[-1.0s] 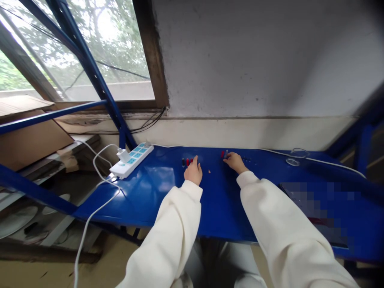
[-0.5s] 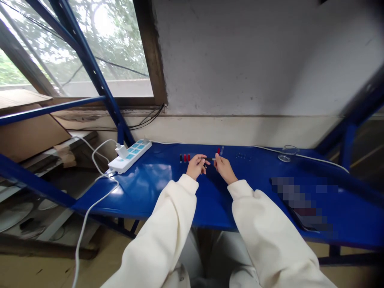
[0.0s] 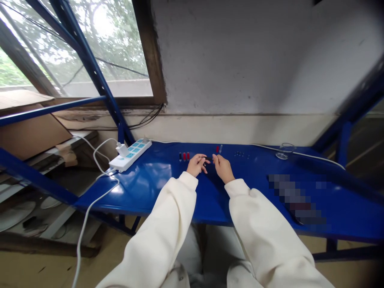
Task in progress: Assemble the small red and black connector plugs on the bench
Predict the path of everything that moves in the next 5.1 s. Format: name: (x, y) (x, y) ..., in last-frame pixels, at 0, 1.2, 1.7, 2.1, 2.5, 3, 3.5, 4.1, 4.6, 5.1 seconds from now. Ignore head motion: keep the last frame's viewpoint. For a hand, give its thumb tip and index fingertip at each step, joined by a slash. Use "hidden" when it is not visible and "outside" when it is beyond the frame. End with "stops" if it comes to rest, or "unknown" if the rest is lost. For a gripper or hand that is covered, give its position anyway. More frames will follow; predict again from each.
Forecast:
red connector plug: (188, 157) (188, 157) (188, 157) (188, 157) (188, 157) (188, 157) (188, 157) (188, 157) (188, 157) (197, 157)
black connector plug: (204, 158) (201, 159) (201, 159) (202, 159) (201, 158) (207, 161) (218, 153) stops
clear plastic cap: hidden hidden hidden hidden (207, 155) (215, 153) (221, 152) stops
left hand: (206, 157)/(206, 157) (202, 154)/(202, 160) (198, 152)/(200, 156) (199, 153)/(201, 156) (203, 155)/(203, 158) (204, 158)/(206, 160) (206, 162)/(209, 163) (207, 163)/(209, 164) (205, 163)/(206, 164) (193, 159)/(189, 152)
right hand: (214, 156)/(213, 163) (210, 160)/(209, 159) (209, 161)/(206, 160) (208, 162)/(206, 162) (210, 160)/(209, 160) (209, 164)/(210, 165) (218, 155)/(219, 156) (218, 155)/(219, 156) (219, 155)/(221, 156) (221, 157)/(223, 156)

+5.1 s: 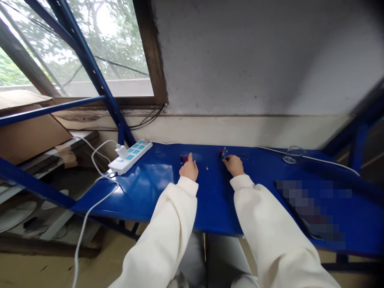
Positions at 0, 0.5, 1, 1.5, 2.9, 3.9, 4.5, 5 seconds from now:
red connector plug: (199, 160) (209, 161) (211, 162) (203, 159) (220, 163) (222, 158) stops
left hand: (195, 162)/(191, 154) (206, 160)/(205, 160) (208, 160)/(207, 162) (198, 155)/(199, 158) (207, 162)/(208, 162) (209, 165)/(211, 168) stops
right hand: (224, 160)/(226, 159) (216, 158)/(214, 167) (217, 158)/(216, 168) (212, 163)/(211, 163) (219, 165)/(219, 166) (221, 161)/(222, 162) (223, 162)/(224, 162) (224, 161)/(226, 162)

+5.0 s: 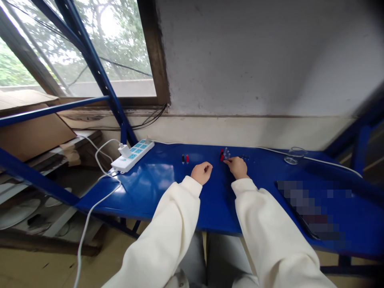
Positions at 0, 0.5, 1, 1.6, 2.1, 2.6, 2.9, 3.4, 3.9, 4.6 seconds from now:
red connector plug: (187, 159) (188, 159) (188, 158) (208, 160) (207, 159) (206, 160) (201, 159) (205, 161) (218, 163) (221, 160)
clear plastic cap: hidden hidden hidden hidden hidden hidden (214, 163) (228, 164) stops
left hand: (211, 167)/(213, 169) (194, 160)/(184, 150) (193, 160)/(188, 153) (206, 157)/(206, 158) (204, 157)/(204, 156) (208, 159)/(206, 160) (205, 157)/(203, 161) (209, 159)/(206, 163) (221, 165)/(219, 165) (223, 162)/(220, 163)
right hand: (225, 161)/(227, 162) (227, 163)/(229, 162) (221, 164)/(225, 168) (214, 159)/(213, 167) (212, 160)/(211, 158) (211, 163)/(209, 162) (217, 167)/(217, 167) (228, 165)/(229, 164) stops

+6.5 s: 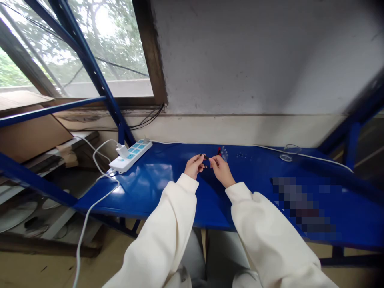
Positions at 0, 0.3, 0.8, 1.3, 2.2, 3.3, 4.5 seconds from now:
left hand: (204, 156)/(205, 155) (204, 155)/(205, 155) (207, 157)/(208, 155) (205, 156)/(206, 163) (207, 157)/(207, 157) (201, 153)/(200, 164) (199, 152)/(200, 158)

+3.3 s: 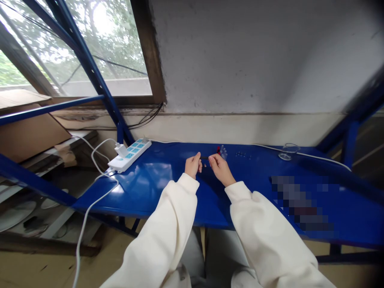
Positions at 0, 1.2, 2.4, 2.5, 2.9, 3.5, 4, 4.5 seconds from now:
black connector plug: (200, 158) (200, 159) (216, 161) (216, 161) (216, 163) (211, 160) (196, 155) (196, 156)
clear plastic cap: hidden (206, 159) (228, 164) (226, 163) (225, 165) (227, 160) (207, 154) (208, 157)
left hand: (200, 152)/(199, 163) (198, 151)/(199, 157) (221, 162)/(219, 163) (220, 162)/(218, 163) (220, 165)/(216, 162) (213, 159)/(212, 158) (200, 154)/(198, 154) (200, 155)/(198, 154)
right hand: (211, 158)/(209, 160) (208, 160)/(209, 160) (227, 164)/(227, 165) (226, 163)/(227, 164) (224, 165)/(226, 165) (228, 161)/(229, 161) (209, 161)/(211, 161) (211, 164)/(212, 165)

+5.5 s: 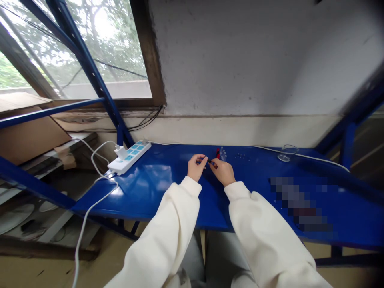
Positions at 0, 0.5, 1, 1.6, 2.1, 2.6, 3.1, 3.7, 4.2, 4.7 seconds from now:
black connector plug: (200, 161) (202, 161) (185, 155) (179, 159) stops
clear plastic cap: (208, 161) (206, 158) (187, 153) hidden hidden hidden hidden hidden hidden hidden
left hand: (207, 158)/(205, 157) (209, 160)/(207, 162) (191, 157)/(188, 158) (181, 163)/(179, 163) (182, 164)/(177, 162) (215, 166)/(217, 154) (216, 160)/(216, 160) (212, 157)/(212, 157) (212, 157)/(212, 157) (215, 160)/(214, 160)
right hand: (211, 164)/(211, 164) (210, 164)/(211, 166) (211, 162)/(210, 158) (225, 155)/(225, 154) (227, 165)/(230, 164) (224, 164)/(226, 163) (223, 163)/(225, 163) (219, 165)/(219, 166) (219, 165)/(220, 166) (216, 163)/(218, 166)

